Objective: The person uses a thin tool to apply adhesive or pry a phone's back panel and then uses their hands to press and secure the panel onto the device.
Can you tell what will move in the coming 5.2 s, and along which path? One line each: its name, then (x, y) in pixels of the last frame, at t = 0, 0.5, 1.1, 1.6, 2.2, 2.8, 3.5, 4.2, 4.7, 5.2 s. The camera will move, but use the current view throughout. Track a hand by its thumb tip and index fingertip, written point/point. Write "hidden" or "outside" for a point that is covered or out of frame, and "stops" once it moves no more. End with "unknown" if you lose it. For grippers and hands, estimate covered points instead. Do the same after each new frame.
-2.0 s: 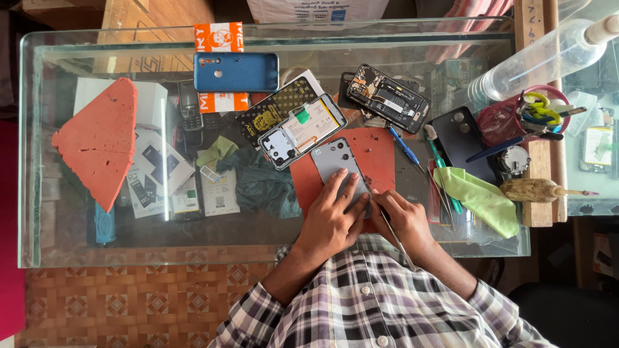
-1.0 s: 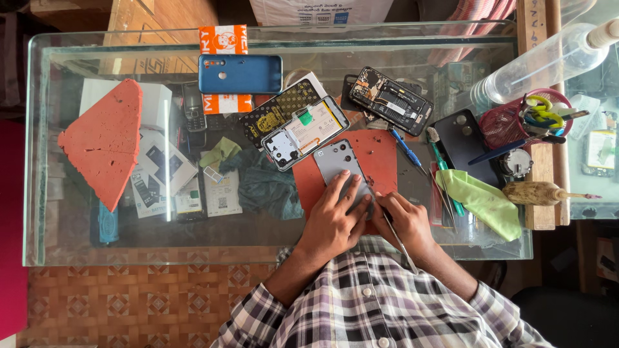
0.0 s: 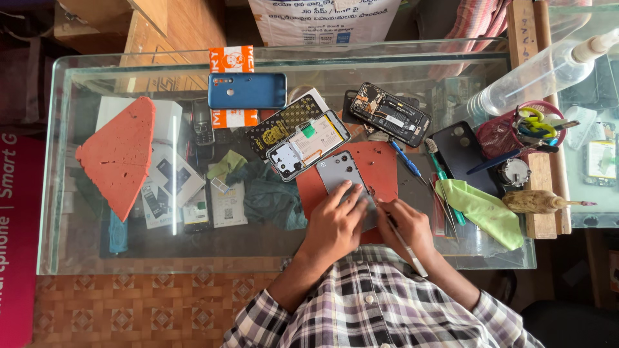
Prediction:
thin metal pry tool: (399, 238) (413, 227) (411, 226) (406, 240) (400, 238) (395, 240) (399, 239) (400, 238) (395, 235) (414, 221)
left hand: (363, 213)/(363, 200) (365, 199)/(363, 198) (357, 193)/(354, 189) (364, 187)/(356, 186) (359, 180)/(354, 182) (360, 206)/(360, 198) (353, 217)/(363, 200) (356, 217)/(363, 201) (358, 216)/(363, 201) (355, 207)/(365, 189)
right hand: (382, 214)/(382, 208) (396, 203)/(394, 203) (394, 203)/(392, 203) (382, 213)/(384, 209) (379, 215)/(380, 210) (379, 217)/(379, 211) (376, 210)/(380, 207) (378, 211)/(380, 207) (375, 210)/(378, 206) (393, 196)/(392, 196)

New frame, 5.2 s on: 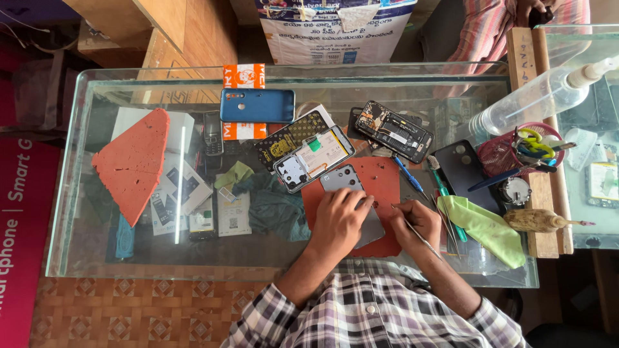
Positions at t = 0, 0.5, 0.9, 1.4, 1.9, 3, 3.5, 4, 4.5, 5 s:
grey phone back panel: (353, 207) (352, 207) (351, 205) (351, 204) (348, 206) (355, 207) (354, 204) (355, 211) (363, 212) (364, 224)
thin metal pry tool: (416, 233) (414, 235) (411, 233) (408, 232) (407, 243) (400, 256) (415, 239) (404, 226) (399, 238) (411, 239)
left hand: (358, 217)/(368, 200) (371, 198)/(366, 204) (367, 202)/(364, 204) (364, 203)/(363, 206) (337, 214)/(334, 202) (355, 246)/(369, 216) (330, 218)/(334, 200) (365, 246)/(353, 196) (360, 214)/(345, 168) (337, 210)/(334, 215)
right hand: (395, 208)/(395, 208) (394, 211)/(394, 210) (393, 211)/(393, 210) (392, 211)/(390, 209) (384, 216)/(380, 205) (382, 231)/(384, 226) (399, 209)/(401, 206) (389, 208)/(388, 199) (381, 216)/(382, 208) (383, 227)/(381, 210)

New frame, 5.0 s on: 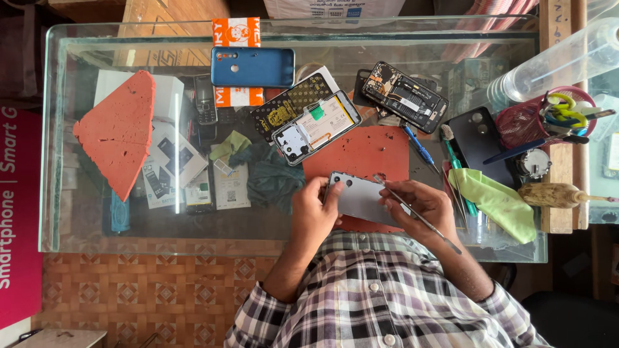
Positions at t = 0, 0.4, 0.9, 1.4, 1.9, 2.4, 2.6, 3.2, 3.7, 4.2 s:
thin metal pry tool: (419, 217) (405, 220) (410, 221) (413, 221) (412, 221) (413, 220) (413, 221) (380, 238) (364, 245) (368, 239)
opened phone with white battery and green tab: (317, 128) (317, 128) (321, 126) (326, 141) (337, 156) (337, 156) (337, 151) (337, 146) stops
left hand: (340, 186)/(337, 191) (335, 200)/(334, 194) (334, 148)/(318, 96) (330, 162)/(328, 112) (373, 181)/(378, 145) (367, 188)/(368, 130) (365, 172)/(362, 123) (332, 213)/(328, 205) (331, 225)/(333, 211) (331, 222)/(330, 213)
right hand: (390, 204)/(387, 186) (380, 204)/(380, 192) (386, 199)/(389, 193) (385, 198)/(387, 191) (385, 198)/(387, 191) (386, 198)/(387, 191) (386, 198)/(387, 191) (358, 221)/(359, 214) (344, 224)/(346, 217) (347, 215)/(350, 211)

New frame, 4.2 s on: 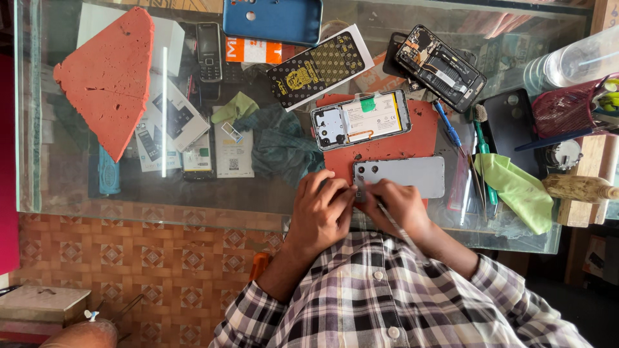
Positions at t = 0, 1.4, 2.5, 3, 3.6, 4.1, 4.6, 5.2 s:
grey phone back panel: (399, 179) (373, 189) (404, 193) (406, 193) (411, 196) (410, 197) (409, 201) (406, 195)
thin metal pry tool: (392, 221) hidden (495, 134) stops
left hand: (350, 200)/(350, 191) (371, 166)/(365, 165) (408, 198)/(398, 190) (410, 200)/(397, 194) (416, 208)/(406, 198) (417, 207)/(405, 197) (416, 213)/(407, 201) (416, 206)/(402, 198)
right hand: (367, 194)/(370, 190) (454, 153)/(446, 131) (419, 181)/(420, 173) (427, 178)/(420, 172) (430, 183)/(425, 178) (428, 183)/(429, 178) (432, 186)/(429, 182) (425, 182)/(427, 177)

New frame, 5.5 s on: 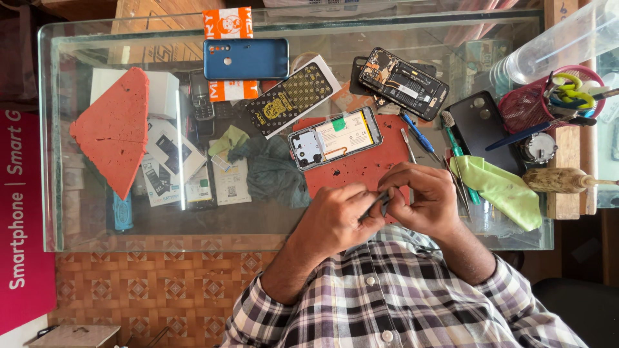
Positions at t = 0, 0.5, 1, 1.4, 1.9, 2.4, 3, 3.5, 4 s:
grey phone back panel: (379, 205) (370, 219) (370, 219) (373, 213) (378, 211) (378, 214) (380, 218) (361, 211) (359, 189)
left hand: (385, 217)/(368, 210) (380, 210)/(365, 210) (378, 207)/(369, 204) (378, 203)/(376, 193) (380, 201)/(375, 196) (365, 182)/(364, 178) (365, 189)/(365, 188) (334, 170)/(333, 164) (374, 201)/(372, 194)
right hand: (391, 189)/(387, 185) (388, 191)/(388, 188) (387, 188)/(384, 182) (388, 186)/(385, 180) (401, 179)/(386, 178) (387, 174)/(380, 167) (423, 146)/(421, 152) (402, 203)/(390, 200) (390, 196)/(390, 195)

